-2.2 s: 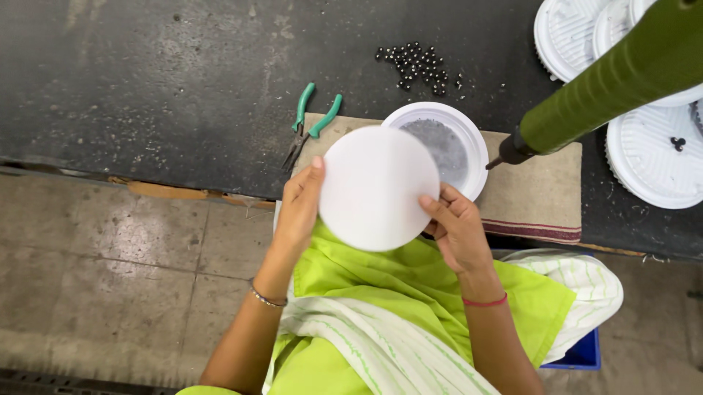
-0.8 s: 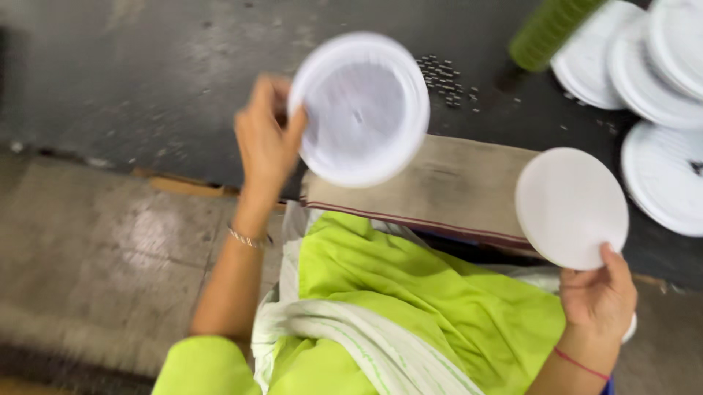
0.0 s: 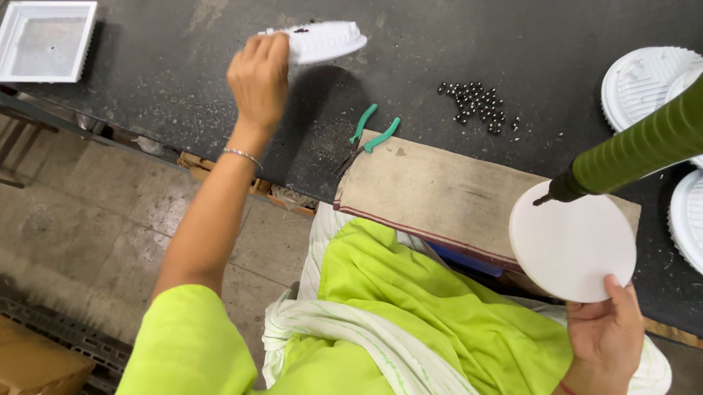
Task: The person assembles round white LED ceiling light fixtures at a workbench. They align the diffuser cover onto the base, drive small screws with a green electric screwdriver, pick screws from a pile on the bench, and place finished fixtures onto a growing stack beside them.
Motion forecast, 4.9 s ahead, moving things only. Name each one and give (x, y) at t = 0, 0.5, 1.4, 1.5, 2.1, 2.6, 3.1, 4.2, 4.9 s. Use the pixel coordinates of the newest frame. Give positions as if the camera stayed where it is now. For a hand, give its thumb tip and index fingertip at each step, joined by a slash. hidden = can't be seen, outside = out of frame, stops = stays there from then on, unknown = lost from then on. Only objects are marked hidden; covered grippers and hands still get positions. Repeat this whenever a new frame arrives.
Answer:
round white diffuser cover: (572, 241) (554, 235) (559, 257) (529, 257) (444, 216) (440, 202) (436, 202) (466, 202) (480, 218)
round white ribbed fixture base: (312, 43) (347, 74) (475, 196) (483, 192) stops
left hand: (286, 55)/(287, 50) (294, 89)/(280, 91) (432, 181)/(414, 174) (425, 178)/(411, 158) (379, 148)/(432, 147) (386, 139)/(432, 136) (376, 141)/(422, 143) (404, 182)/(419, 173) (420, 202)/(425, 177)
right hand: (612, 279)/(612, 265) (595, 271)/(599, 255) (606, 292)/(603, 274) (581, 290)/(579, 271) (477, 268)/(462, 257) (475, 254)/(454, 242) (480, 250)/(459, 235) (502, 234)/(518, 210) (534, 248)/(552, 236)

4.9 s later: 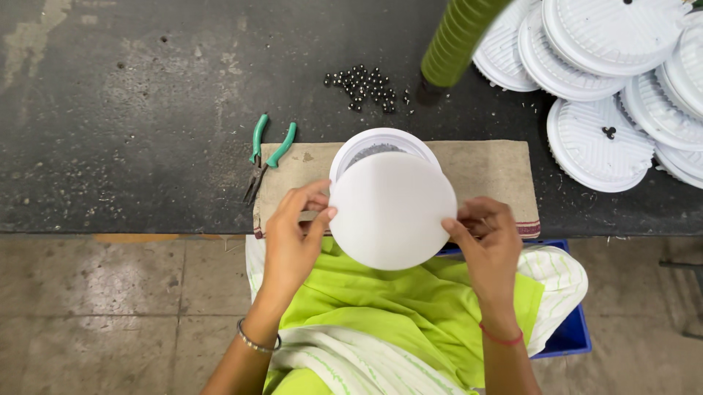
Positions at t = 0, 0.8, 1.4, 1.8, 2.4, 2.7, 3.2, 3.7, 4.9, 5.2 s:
round white diffuser cover: (392, 211) (387, 181) (386, 181) (386, 182) (387, 215) hidden hidden hidden hidden hidden
round white ribbed fixture base: (386, 183) (386, 183) (386, 183) (386, 184) (386, 198) (363, 201) (357, 211) stops
left hand: (331, 214)/(327, 187) (345, 185)/(341, 160) (314, 171)/(316, 150) (336, 145)/(337, 145) (366, 208)/(344, 175) (341, 217)/(352, 193) (354, 233)/(363, 216) (357, 234)/(361, 217) (346, 233)/(360, 216) (345, 233)/(362, 216)
right hand: (448, 221)/(460, 205) (436, 182)/(439, 170) (457, 188)/(460, 177) (445, 208)/(438, 198) (421, 212)/(443, 165) (392, 217)/(388, 186) (388, 229)/(385, 203) stops

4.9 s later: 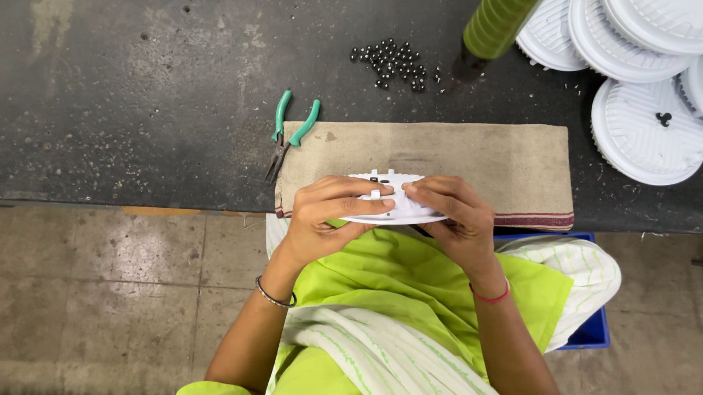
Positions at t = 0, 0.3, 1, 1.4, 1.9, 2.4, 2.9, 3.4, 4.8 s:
round white diffuser cover: hidden hidden hidden hidden (365, 144) (376, 157) hidden hidden hidden
round white ribbed fixture base: (386, 200) (385, 199) (384, 201) (389, 197) (363, 141) (374, 150) (409, 207) (403, 201) (399, 235)
left hand: (370, 222)/(386, 206) (369, 222)/(387, 206) (368, 225)/(385, 207) (374, 215)/(388, 202) (339, 128)/(331, 107) (351, 151)/(344, 129) (404, 231)/(425, 225) (398, 224)/(418, 216) (391, 265)/(412, 251)
right hand: (411, 217)/(412, 190) (410, 217)/(411, 190) (410, 217)/(411, 190) (411, 211)/(413, 184) (388, 183)/(436, 132) (418, 174)/(434, 144) (435, 86)/(434, 79) (441, 76)/(444, 71) (489, 210)/(490, 198)

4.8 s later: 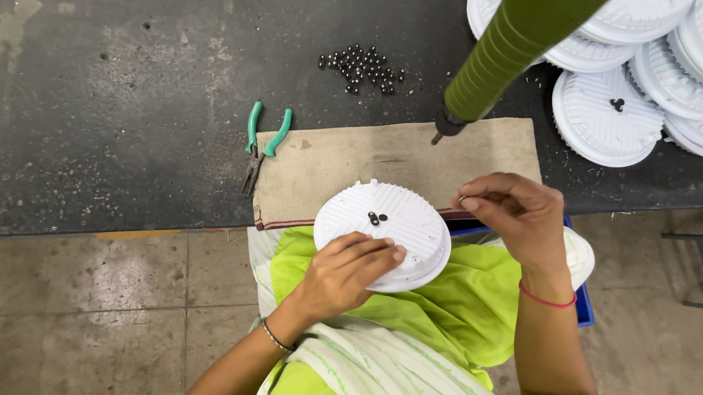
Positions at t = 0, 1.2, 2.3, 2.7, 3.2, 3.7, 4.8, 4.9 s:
round white diffuser cover: hidden hidden hidden hidden hidden hidden (341, 168) (347, 187)
round white ribbed fixture base: (382, 236) (378, 201) (372, 170) (371, 170) (372, 161) (378, 176) (341, 167) (348, 180)
green electric screwdriver: (507, 53) (507, 53) (571, 78) (569, 74) (568, 62) (581, 18) (442, 9) (442, 9)
left hand: (377, 266)/(396, 250) (365, 214)/(365, 152) (363, 186)/(363, 164) (365, 187)/(365, 164) (374, 174)/(350, 116) (376, 191)/(367, 151) (296, 180)/(290, 153) (314, 189)/(279, 145)
right hand: (467, 203)/(468, 191) (416, 215)/(391, 202) (496, 59)/(493, 100) (473, 61)/(481, 98) (459, 54)/(479, 86) (468, 28)/(486, 68) (368, 199)/(380, 166) (381, 207)/(396, 173)

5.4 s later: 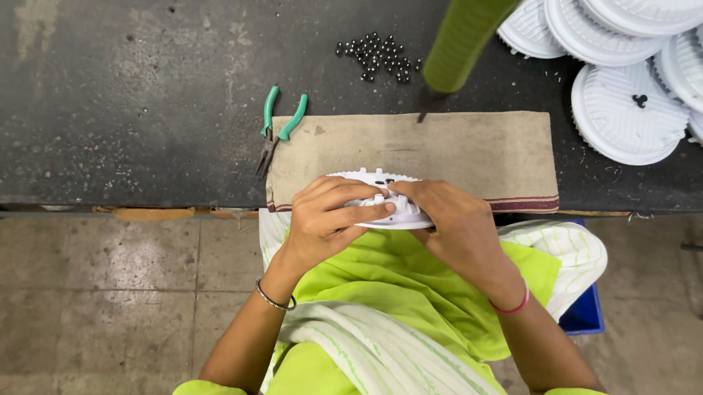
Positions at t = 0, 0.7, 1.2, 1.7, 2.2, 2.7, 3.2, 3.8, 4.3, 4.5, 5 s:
round white ribbed fixture base: (376, 201) (380, 193) (394, 186) (393, 181) (396, 185) (396, 192) (393, 188) (397, 177) stops
green electric screwdriver: (464, 44) (464, 44) (464, 44) (464, 44) (464, 44) (464, 44) (464, 44) (464, 44) (610, 101) (602, 101) (602, 90)
left hand: (372, 221)/(388, 206) (357, 213)/(369, 198) (363, 202)/(390, 184) (370, 198)/(385, 179) (372, 203)/(390, 182) (383, 203)/(387, 172) (378, 201)/(384, 170) (377, 186)/(380, 161) (381, 190)/(389, 167) (380, 189)/(391, 165) (378, 187)/(395, 163)
right hand: (406, 221)/(395, 183) (513, 97)/(511, 93) (427, 65)/(425, 56) (431, 78)/(434, 68) (479, 125)/(477, 118) (423, 203)/(412, 193) (422, 201)/(409, 189) (482, 26)/outside (582, 70)/(577, 92) (549, 88)/(549, 112) (528, 78)/(536, 107)

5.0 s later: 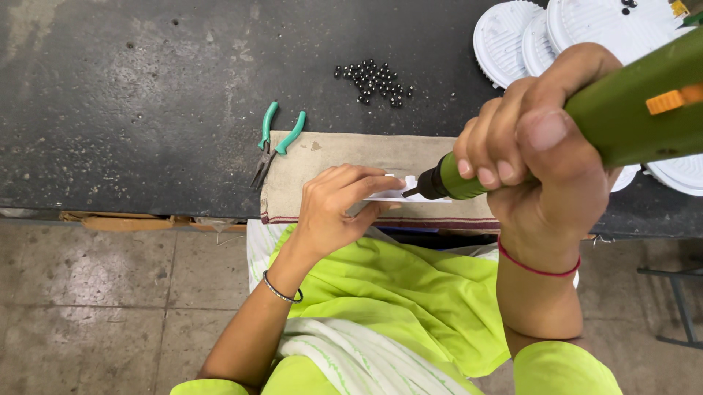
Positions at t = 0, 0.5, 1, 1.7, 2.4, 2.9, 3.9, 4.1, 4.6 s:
round white diffuser cover: hidden hidden hidden hidden (387, 208) (371, 225) hidden hidden hidden
round white ribbed fixture base: (400, 191) (399, 191) (397, 181) (390, 199) (387, 199) (371, 225) (399, 240) (397, 234) (392, 246)
green electric screwdriver: (588, 126) (586, 125) (583, 85) (507, 47) (492, 73) stops
left hand: (378, 204)/(397, 181) (390, 204)/(389, 166) (390, 192)/(383, 142) (376, 210)/(380, 183) (364, 205)/(349, 174) (324, 204)/(331, 192) (356, 228)/(334, 162) (361, 223)/(342, 160) (349, 225)/(334, 177)
right hand: (539, 112)/(541, 137) (534, 117)/(537, 137) (491, 93)/(513, 114) (461, 43)/(476, 14) (474, 199)/(437, 185) (424, 230)/(408, 221) (459, 272)/(452, 256) (450, 268)/(438, 254) (453, 280)/(444, 257)

